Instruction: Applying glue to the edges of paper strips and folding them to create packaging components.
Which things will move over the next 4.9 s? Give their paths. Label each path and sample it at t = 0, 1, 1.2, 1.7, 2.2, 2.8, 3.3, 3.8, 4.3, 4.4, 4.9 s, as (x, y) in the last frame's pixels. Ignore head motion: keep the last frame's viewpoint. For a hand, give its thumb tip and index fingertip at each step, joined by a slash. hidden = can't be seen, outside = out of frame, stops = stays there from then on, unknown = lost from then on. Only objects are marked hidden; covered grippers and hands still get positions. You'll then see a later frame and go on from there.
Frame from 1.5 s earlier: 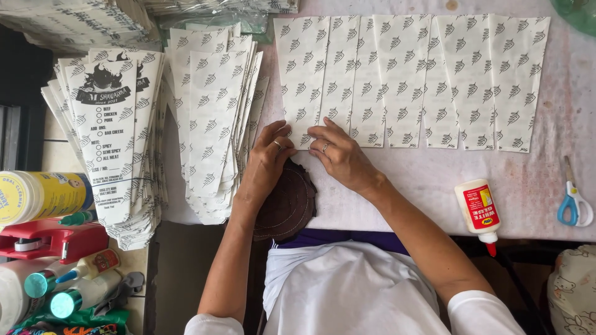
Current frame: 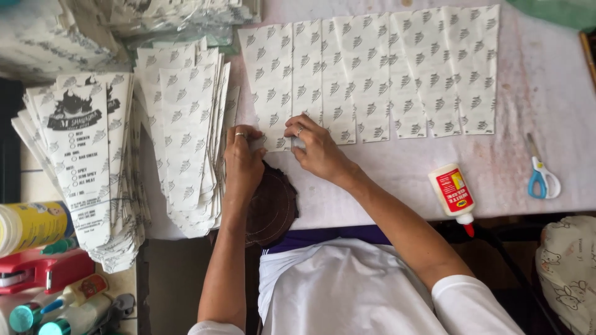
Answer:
bunch of white patterned paper strips: (371, 78) (371, 78) (371, 78) (371, 78) (364, 84) (376, 83) (337, 84) (346, 87) (353, 86) (355, 105) (360, 132)
left hand: (262, 150)/(256, 138) (299, 133)/(282, 107) (262, 204)/(253, 178) (263, 220)/(258, 217) (331, 118)/(301, 103) (365, 83)/(337, 77) (299, 82)/(326, 80) (315, 84)/(319, 79) (331, 108)/(319, 94) (310, 116)/(286, 99) (303, 141)/(289, 106)
right hand: (294, 149)/(288, 137) (319, 138)/(329, 106) (276, 210)/(266, 192) (290, 211)/(284, 199) (397, 87)/(431, 74) (376, 98)/(399, 66) (389, 107)/(386, 99) (399, 130)/(427, 92) (392, 133)/(416, 122) (399, 138)/(422, 126) (436, 144)/(444, 127)

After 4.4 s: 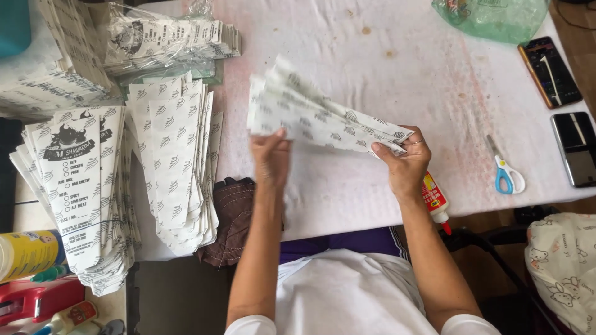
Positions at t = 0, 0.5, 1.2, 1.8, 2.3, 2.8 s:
bunch of white patterned paper strips: (321, 116) (327, 138) (329, 142) (331, 147) (310, 225) (414, 274)
left hand: (285, 130)/(263, 117) (280, 153)/(264, 122) (289, 149)/(277, 119) (289, 153)/(275, 127) (433, 236)/(410, 233) (408, 244)/(401, 240)
right hand: (369, 145)/(387, 132) (399, 146)/(404, 131) (414, 149)/(408, 129) (394, 160)/(402, 152) (416, 236)/(432, 207) (425, 248)/(419, 233)

